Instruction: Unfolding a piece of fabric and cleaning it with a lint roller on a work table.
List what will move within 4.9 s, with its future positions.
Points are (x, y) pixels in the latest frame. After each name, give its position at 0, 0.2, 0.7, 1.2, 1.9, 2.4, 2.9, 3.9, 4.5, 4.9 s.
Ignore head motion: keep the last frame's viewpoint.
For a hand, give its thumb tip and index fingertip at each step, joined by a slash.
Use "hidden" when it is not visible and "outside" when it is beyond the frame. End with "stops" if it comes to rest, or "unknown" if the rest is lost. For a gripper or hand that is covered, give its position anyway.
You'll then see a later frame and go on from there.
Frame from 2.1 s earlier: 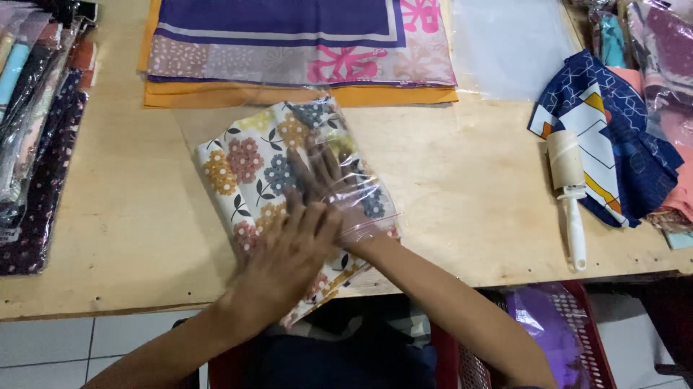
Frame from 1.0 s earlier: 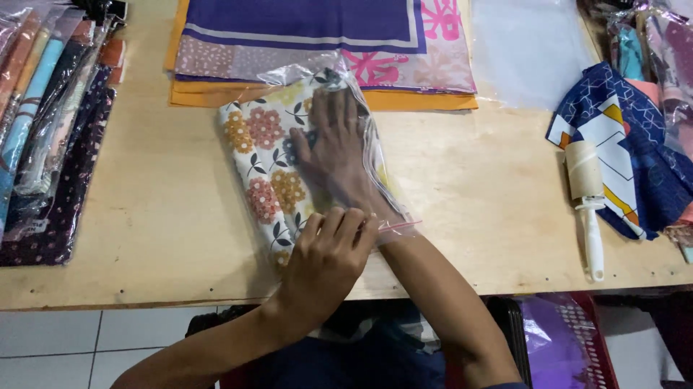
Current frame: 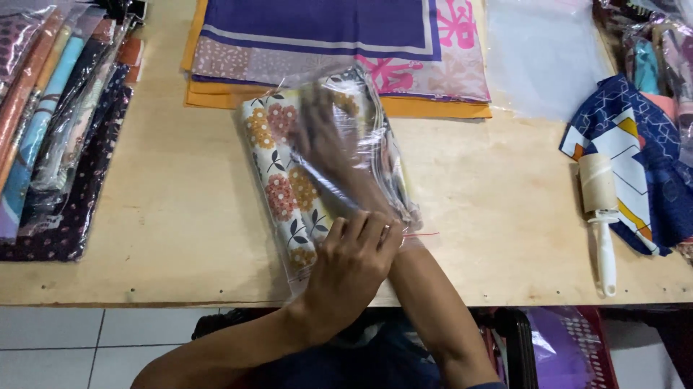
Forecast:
folded white floral fabric: (323, 168) (323, 166) (322, 166) (324, 168) (322, 163) (314, 166) (308, 168) (340, 237) (338, 233) (337, 231)
clear plastic zip bag: (325, 175) (325, 174) (325, 176) (328, 175) (326, 171) (320, 174) (310, 178) (341, 242) stops
left hand: (385, 227)/(394, 226) (385, 238)/(392, 232) (385, 244)/(390, 237) (383, 247)/(406, 228) (371, 241)/(401, 226) (389, 248)/(387, 252) (387, 255)/(385, 253) (386, 274)/(394, 257) (310, 141)/(305, 127) (306, 136)/(304, 128)
right hand: (287, 127)/(302, 88) (273, 135)/(278, 94) (255, 130)/(254, 105) (250, 119)/(261, 115) (264, 130)/(250, 113) (249, 154)/(245, 108) (242, 152)/(233, 122) (292, 217)/(294, 172) (308, 167)/(322, 126) (304, 166)/(313, 128)

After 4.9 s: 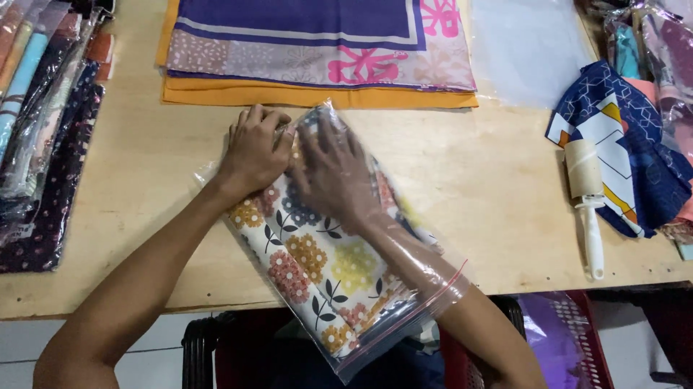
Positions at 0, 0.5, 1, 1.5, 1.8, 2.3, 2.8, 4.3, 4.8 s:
left hand: (291, 131)/(288, 123) (293, 134)/(289, 123) (294, 140)/(292, 124) (298, 136)/(300, 116) (317, 140)/(317, 110) (335, 155)/(348, 139) (322, 150)/(333, 133) (325, 148)/(332, 131) (267, 81)/(264, 64)
right hand: (290, 162)/(298, 123) (289, 155)/(313, 115) (347, 220)/(354, 193) (433, 266)/(409, 235) (430, 272)/(389, 246) (350, 239)/(344, 212) (393, 233)/(385, 215) (393, 263)/(416, 225) (327, 238)/(319, 197)

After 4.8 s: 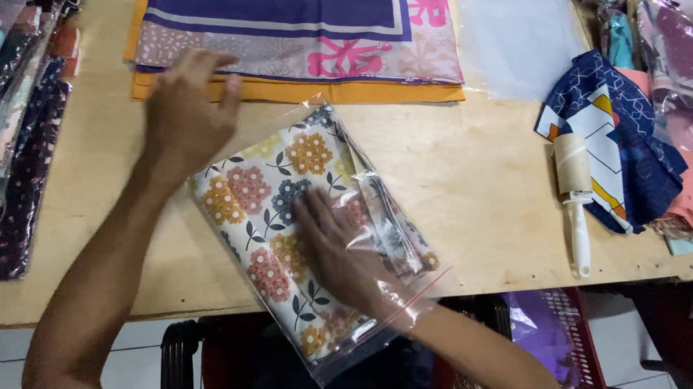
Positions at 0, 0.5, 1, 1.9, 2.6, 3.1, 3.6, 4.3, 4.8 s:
folded white floral fabric: (312, 225) (306, 219) (304, 214) (310, 214) (307, 215) (305, 214) (307, 213) (312, 210) (318, 210)
left hand: (236, 78)/(234, 60) (248, 135)/(229, 143) (247, 140)/(229, 136) (245, 139)/(231, 135) (243, 137)/(230, 136) (243, 137)/(230, 135) (253, 108)/(248, 110) (303, 166)/(286, 118) (383, 255)/(374, 187)
right hand: (305, 243)/(297, 200) (244, 175)/(250, 133) (293, 145)/(301, 113) (396, 248)/(384, 229) (384, 265)/(387, 224) (358, 261)/(374, 228) (324, 239)/(332, 185) (328, 216)/(330, 177) (317, 188)/(323, 140)

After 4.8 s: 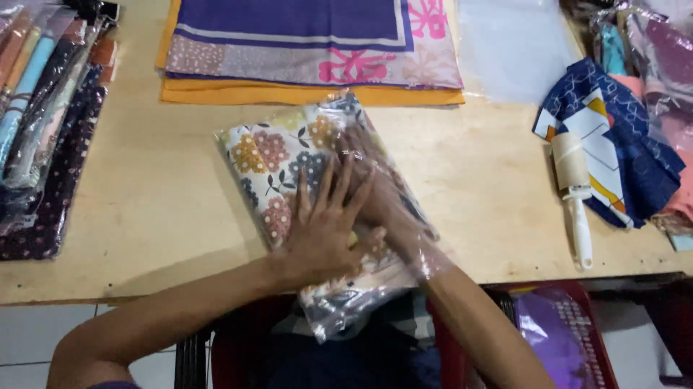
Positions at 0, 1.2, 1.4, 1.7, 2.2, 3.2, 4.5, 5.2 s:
folded white floral fabric: (325, 197) (317, 186) stops
left hand: (387, 234)/(377, 170) (340, 174)/(300, 110) (311, 141)/(285, 98) (264, 111)/(245, 83) (250, 105)/(235, 89) (250, 108)/(233, 96) (317, 132)/(297, 109) (318, 135)/(313, 101)
right hand: (323, 174)/(328, 132) (295, 209)/(284, 164) (297, 214)/(288, 162) (287, 216)/(281, 169) (274, 164)/(271, 120) (284, 196)/(268, 161) (317, 174)/(320, 183) (319, 128)/(326, 97)

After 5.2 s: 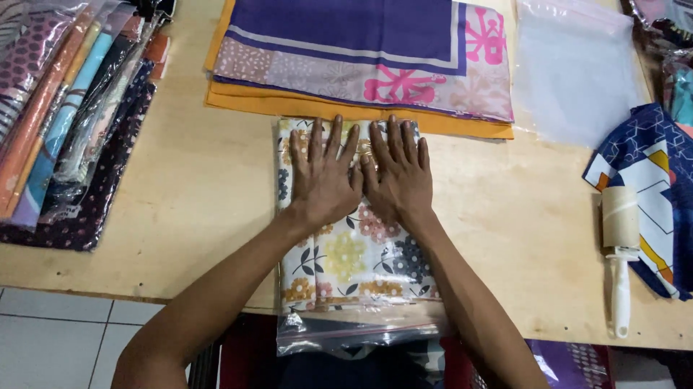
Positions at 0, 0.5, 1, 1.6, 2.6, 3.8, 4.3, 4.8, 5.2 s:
left hand: (360, 165)/(359, 129) (337, 156)/(326, 123) (333, 162)/(307, 117) (360, 163)/(353, 118) (329, 151)/(294, 116) (345, 155)/(334, 115) (344, 159)/(333, 125) (334, 153)/(311, 114) (353, 251)/(346, 203)
right hand: (361, 158)/(372, 126) (362, 157)/(372, 126) (361, 160)/(378, 125) (361, 166)/(366, 128) (371, 164)/(378, 132) (351, 152)/(376, 113) (353, 156)/(366, 122) (392, 144)/(401, 111) (370, 255)/(372, 209)

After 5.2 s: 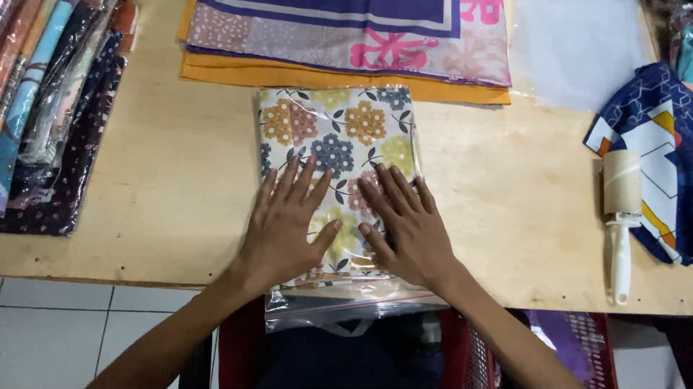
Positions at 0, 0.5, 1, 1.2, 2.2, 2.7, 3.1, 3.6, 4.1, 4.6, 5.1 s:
left hand: (338, 224)/(330, 174) (319, 330)/(337, 278) (291, 318)/(303, 300) (277, 317)/(286, 305) (254, 310)/(258, 308) (270, 316)/(266, 308) (271, 321)/(267, 310) (277, 308)/(270, 307) (285, 303)/(283, 307) (294, 301)/(288, 306) (308, 296)/(308, 303)
right hand: (356, 227)/(358, 180) (375, 284)/(375, 229) (397, 310)/(387, 282) (409, 313)/(396, 293) (436, 303)/(429, 291) stops

